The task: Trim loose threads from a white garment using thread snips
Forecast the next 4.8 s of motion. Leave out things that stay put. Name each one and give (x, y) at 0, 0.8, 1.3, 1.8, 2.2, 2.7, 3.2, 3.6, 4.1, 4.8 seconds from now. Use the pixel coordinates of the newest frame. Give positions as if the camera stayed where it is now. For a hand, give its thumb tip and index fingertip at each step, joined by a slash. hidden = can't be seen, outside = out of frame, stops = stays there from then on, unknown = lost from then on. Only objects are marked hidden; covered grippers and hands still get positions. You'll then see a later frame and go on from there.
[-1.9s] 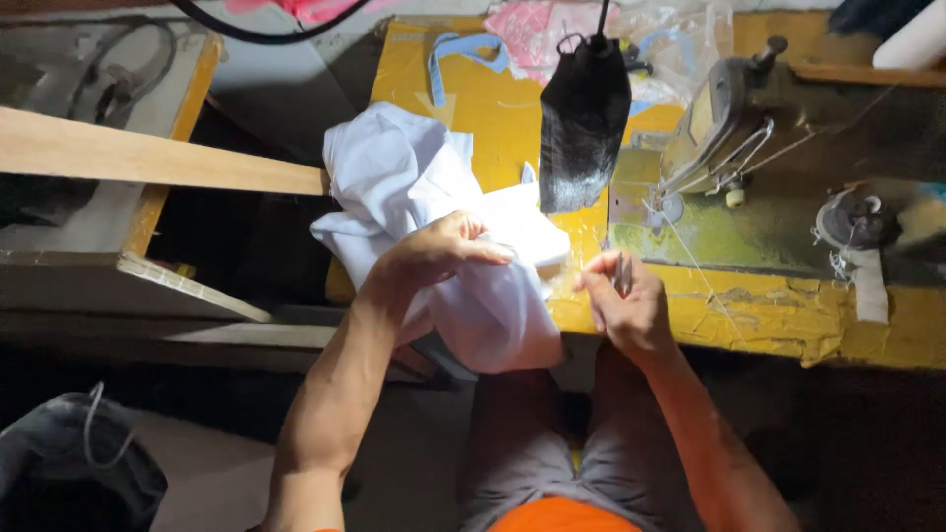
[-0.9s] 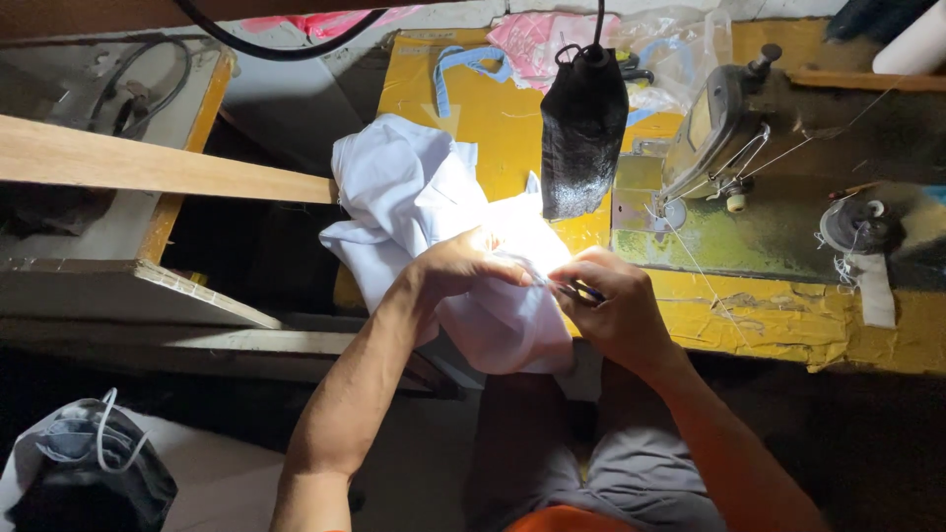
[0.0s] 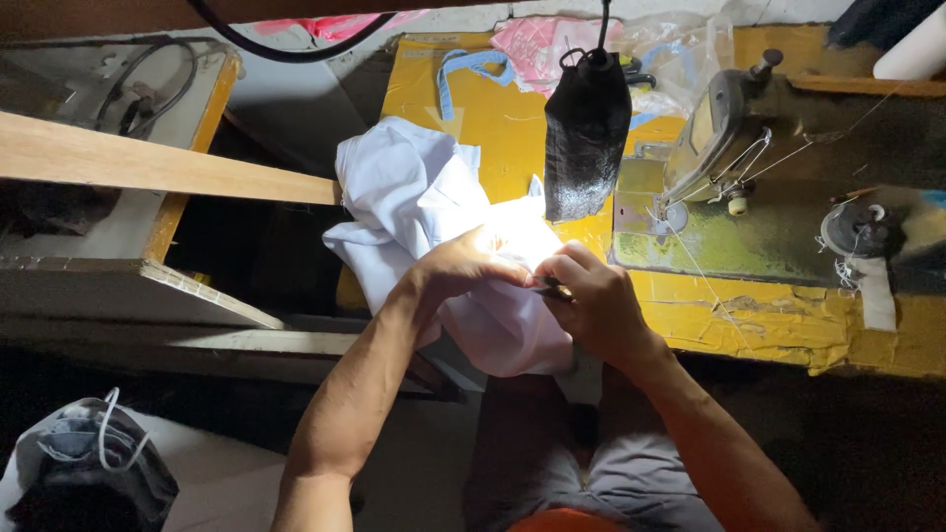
white garment: (449, 236) (453, 233) (459, 236) (460, 235) (482, 256) (490, 261) (481, 258) (485, 255) (506, 250) (473, 254)
thread snips: (553, 288) (601, 282) (611, 272) (628, 281) (702, 299) (723, 304) (638, 410) (593, 432) (568, 292) (633, 245)
left hand: (547, 276)/(543, 258) (514, 270)/(511, 262) (516, 267)/(541, 252) (520, 278)/(550, 264) (562, 262)/(561, 253) (550, 266)/(547, 270) (516, 300)/(519, 301) (550, 351)/(544, 365) (518, 337)/(528, 339) (523, 244)/(532, 236)
right hand: (535, 283)/(543, 276) (566, 309)/(573, 298) (573, 278)/(574, 280) (601, 278)/(592, 264) (651, 302)/(657, 308) (680, 301)/(686, 299) (630, 386)/(619, 367) (596, 418)/(574, 396) (555, 304)/(546, 297) (597, 267)/(602, 262)

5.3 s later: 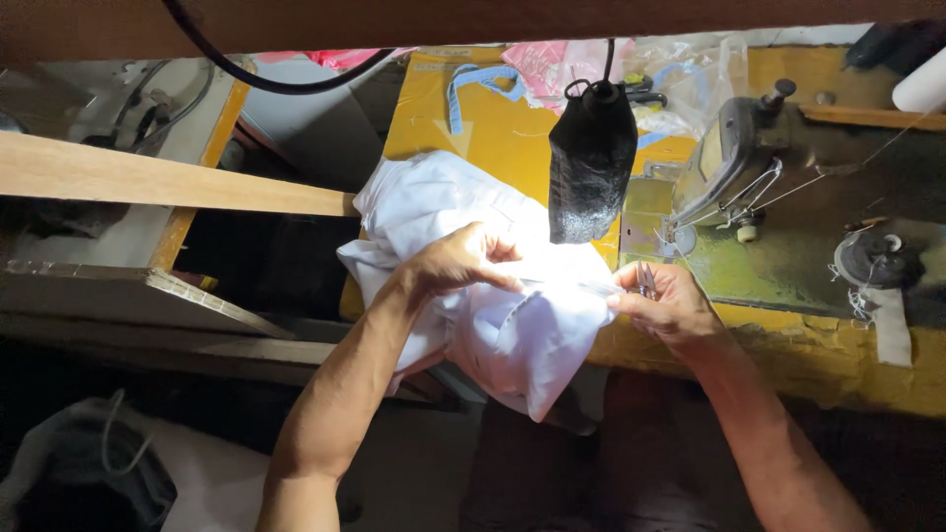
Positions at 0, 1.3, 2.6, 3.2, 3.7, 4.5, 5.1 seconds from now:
thread snips: (646, 282) (624, 311) (584, 296) (602, 294) (586, 282) (580, 293) (622, 284)
left hand: (532, 294)/(534, 277) (560, 284)/(549, 277) (558, 284)/(550, 285) (553, 284)/(547, 284) (553, 280)/(547, 286) (557, 283)/(551, 287) (555, 285)/(549, 269)
right hand: (607, 301)/(610, 293) (594, 296)/(586, 280) (562, 292)/(565, 299) (565, 289)/(577, 290) (570, 280)/(592, 282) (566, 294)/(581, 288) (585, 286)/(594, 278)

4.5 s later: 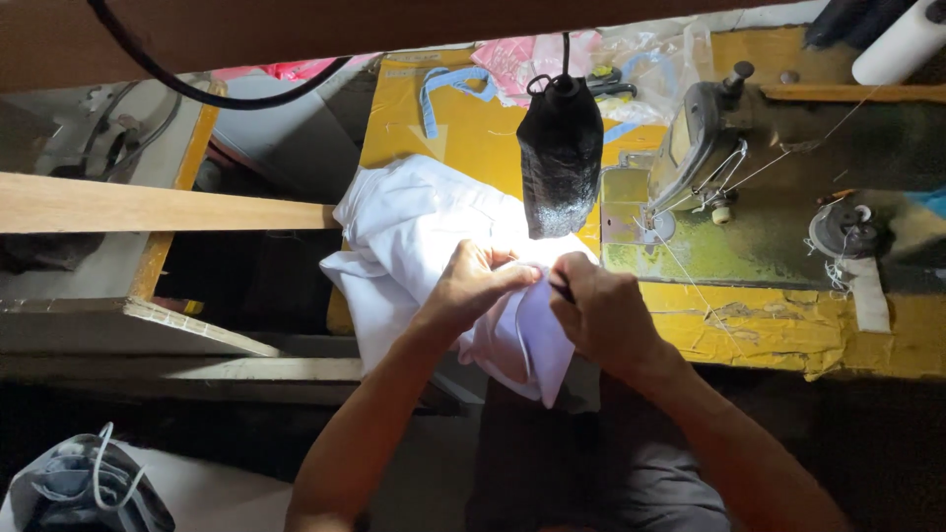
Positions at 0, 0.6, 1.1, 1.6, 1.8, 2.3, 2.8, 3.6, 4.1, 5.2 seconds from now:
thread snips: (562, 287) (601, 274) (601, 292) (591, 279) (578, 279) (613, 281) (561, 302) (606, 269) (606, 275) (604, 285)
left hand: (537, 279)/(532, 283) (536, 280)/(529, 265) (512, 299)/(530, 310) (528, 305)/(533, 304) (533, 303)/(536, 303) (539, 292)/(541, 292) (544, 284)/(548, 289) (537, 294)/(548, 290) (557, 291)/(554, 313) (556, 273)/(556, 280)
right hand: (548, 288)/(562, 281) (566, 279)/(574, 271) (561, 300)/(568, 274) (553, 298)/(566, 319) (555, 294)/(574, 319) (583, 286)/(575, 291) (559, 304)/(577, 299) (568, 295)/(581, 307) (567, 286)/(582, 301) (582, 281)/(576, 272)

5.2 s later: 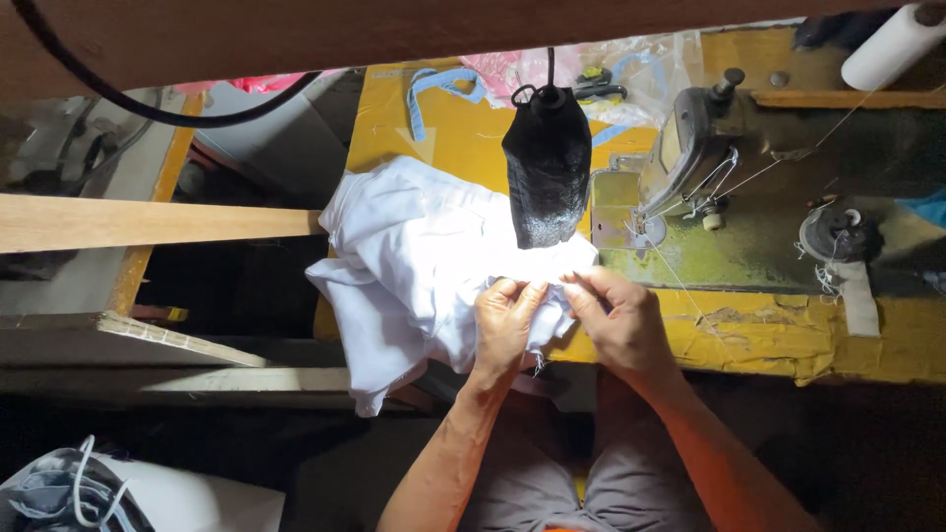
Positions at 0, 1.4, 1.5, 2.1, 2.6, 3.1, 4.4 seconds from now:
thread snips: (593, 291) (590, 287) (578, 296) (579, 292) (572, 295) (589, 267) (585, 280)
right hand: (570, 287)/(564, 278) (569, 276)/(563, 270) (554, 289)/(552, 274) (555, 285)/(553, 278) (550, 294)/(550, 281) (575, 266)/(568, 267) (577, 273)/(566, 272)

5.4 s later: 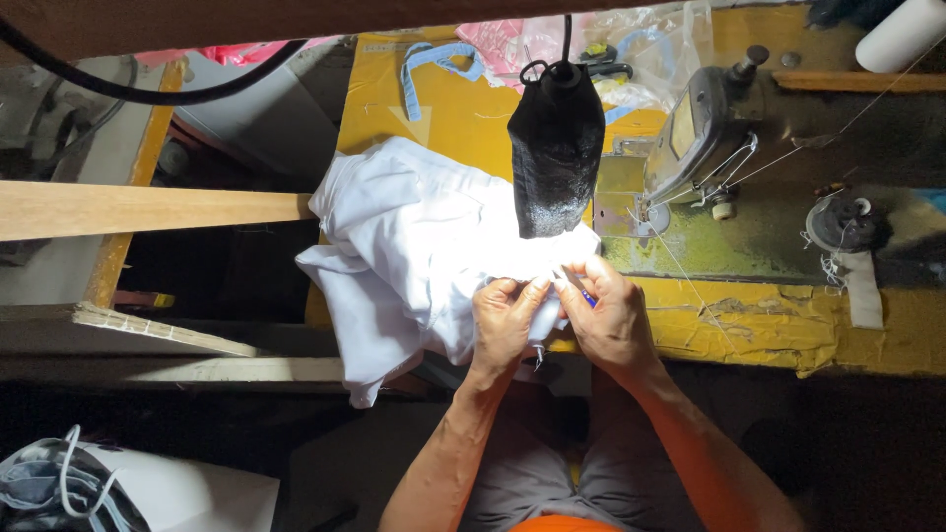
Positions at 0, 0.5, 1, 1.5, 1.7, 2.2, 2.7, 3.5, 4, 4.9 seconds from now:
thread snips: (579, 287) (602, 261) (579, 289) (578, 287) (578, 288) (589, 281) (598, 269) (587, 287) (577, 288) (577, 287)
left hand: (550, 272)/(549, 285) (549, 276)/(545, 291) (550, 273)/(548, 286) (554, 273)/(551, 286) (554, 273)/(551, 285) (559, 293)/(558, 288) (529, 272)/(533, 275) (535, 269)/(532, 288) (546, 259)/(550, 277) (548, 260)/(556, 274)
right hand: (559, 283)/(555, 278) (594, 255)/(580, 262) (556, 286)/(554, 275) (555, 282)/(549, 279) (554, 280)/(548, 279) (572, 283)/(574, 276) (578, 264)/(572, 282) (565, 284)/(568, 292) (555, 281)/(564, 287) (555, 280)/(566, 287)

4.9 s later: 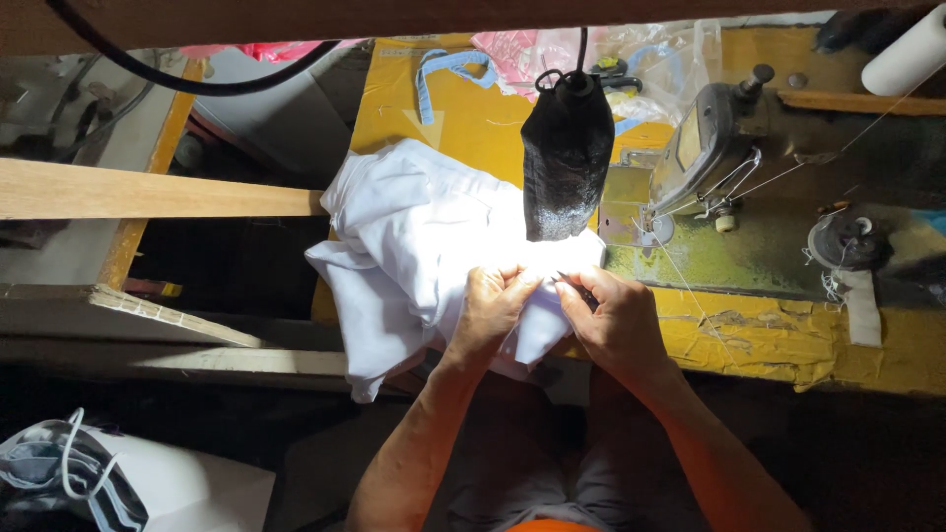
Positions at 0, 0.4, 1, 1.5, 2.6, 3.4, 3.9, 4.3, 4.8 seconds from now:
thread snips: (581, 290) (585, 282) (577, 281) (626, 285) (599, 295) stops
right hand: (560, 282)/(571, 290) (566, 277)/(569, 285) (564, 270)/(586, 277) (598, 283)/(611, 272) (572, 292)/(578, 282) (569, 289)/(572, 285) (568, 288)/(571, 282) (566, 281)/(570, 280) (565, 288)/(575, 285)

